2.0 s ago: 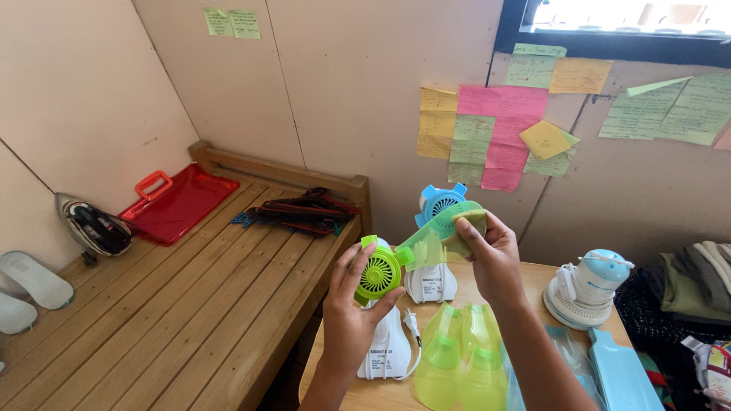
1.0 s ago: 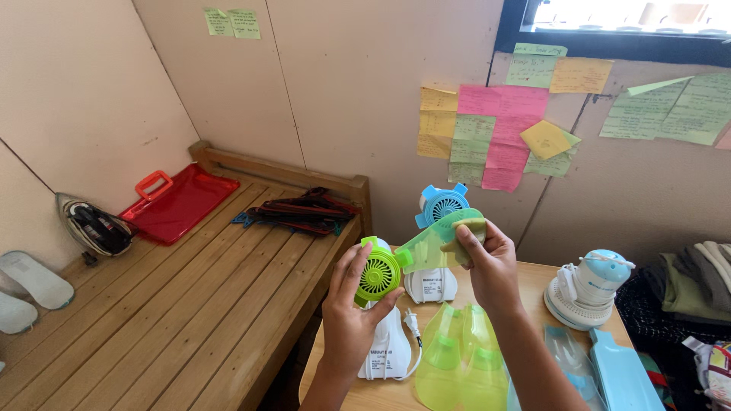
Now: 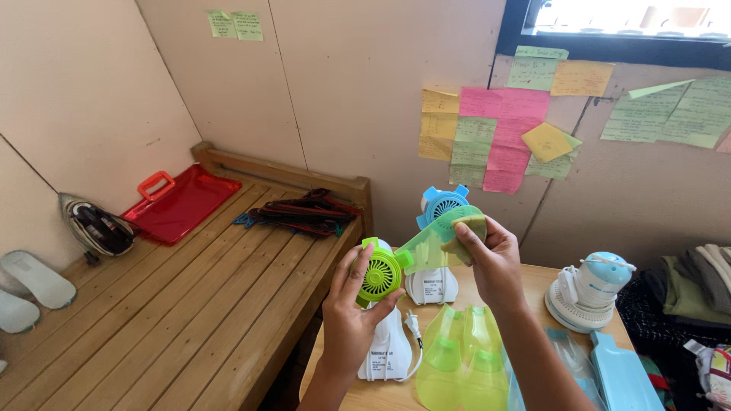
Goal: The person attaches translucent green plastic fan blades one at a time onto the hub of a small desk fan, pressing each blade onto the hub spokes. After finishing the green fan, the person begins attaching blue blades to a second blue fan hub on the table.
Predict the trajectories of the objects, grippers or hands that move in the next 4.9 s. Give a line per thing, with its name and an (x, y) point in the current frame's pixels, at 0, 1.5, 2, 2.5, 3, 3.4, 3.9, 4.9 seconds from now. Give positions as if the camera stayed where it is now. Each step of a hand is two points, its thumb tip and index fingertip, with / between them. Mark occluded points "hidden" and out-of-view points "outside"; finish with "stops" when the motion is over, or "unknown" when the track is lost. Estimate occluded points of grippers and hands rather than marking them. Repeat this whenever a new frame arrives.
translucent green fan blade: (441, 239) (437, 241) (440, 245) (446, 280) (438, 315) (440, 320) (436, 328) (436, 328)
translucent green fan blade: (440, 376) (440, 376) (440, 376) (440, 376) (440, 376) (440, 376) (439, 379) (451, 339)
small olive-green sponge pad: (466, 235) (462, 237) (466, 240) (470, 271) (458, 320) hidden hidden hidden
left hand: (401, 292)/(369, 243) (402, 290)/(366, 242) (403, 290)/(369, 237) (396, 295)/(344, 242) (403, 295)/(359, 247) stops
right hand: (463, 228)/(456, 221) (454, 231)/(451, 232) (459, 235)/(454, 234) (462, 277)/(460, 277) (443, 327)/(447, 327) (474, 304)/(463, 309) (450, 401)/(416, 363) (462, 311)/(460, 302)

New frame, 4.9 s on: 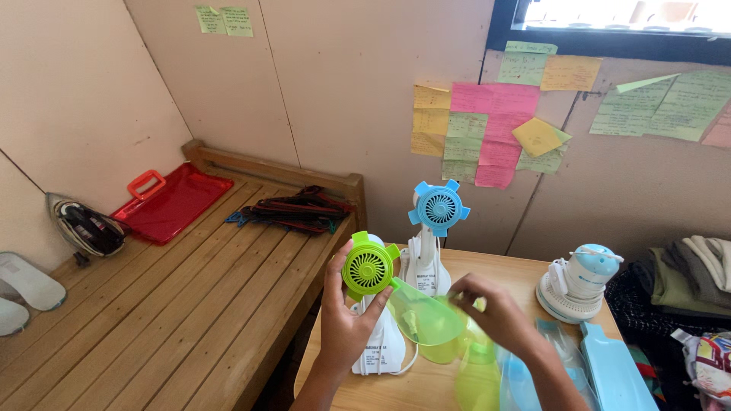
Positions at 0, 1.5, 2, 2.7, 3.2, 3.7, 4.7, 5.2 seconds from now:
translucent green fan blade: (443, 332) (440, 214) (439, 215) (436, 225) (436, 230) stops
right hand: (455, 305)/(453, 296) (449, 233)/(477, 186) (449, 234)/(478, 186) (445, 240)/(471, 200) (446, 244)/(471, 210) (466, 238)/(475, 215) (473, 229)/(473, 208) (473, 221)/(469, 201)

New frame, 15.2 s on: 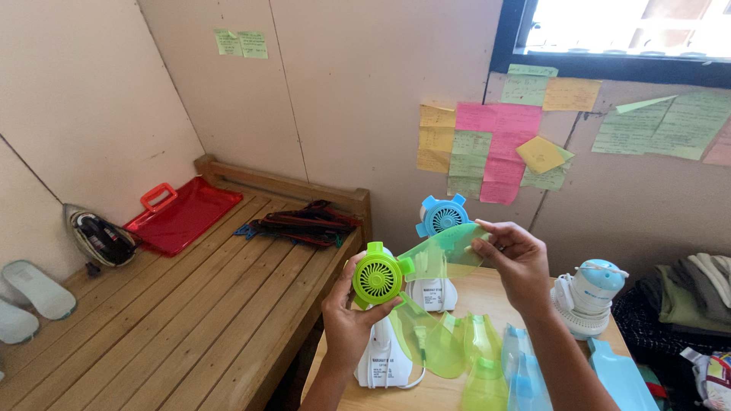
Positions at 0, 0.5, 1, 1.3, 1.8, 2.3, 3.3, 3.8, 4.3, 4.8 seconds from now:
translucent green fan blade: (427, 338) (427, 338) (427, 338) (427, 338) (427, 338) (427, 338) (384, 352) (372, 354) (370, 354) (366, 352)
translucent green fan blade: (442, 249) (442, 247) (441, 249) (441, 248) (441, 252) (442, 251) (433, 284) (438, 308) (440, 316) (437, 319)
small olive-green sponge pad: (471, 249) (470, 244) (470, 249) (470, 248) (469, 251) (469, 250) (467, 285) (472, 312) (481, 322) hidden
left hand: (400, 299)/(373, 253) (400, 297)/(373, 253) (400, 300)/(373, 253) (400, 299)/(372, 254) (399, 300)/(370, 254) (399, 302)/(371, 253) (388, 302)/(332, 249) (394, 299)/(355, 254) (391, 301)/(355, 259) (393, 302)/(362, 256)
right hand: (478, 245)/(479, 225) (478, 239)/(477, 219) (477, 244)/(477, 225) (478, 244)/(478, 223) (475, 248)/(476, 229) (475, 247)/(476, 227) (477, 282)/(472, 277) (483, 317)/(479, 317) (475, 336)/(488, 302) (482, 327)/(483, 288)

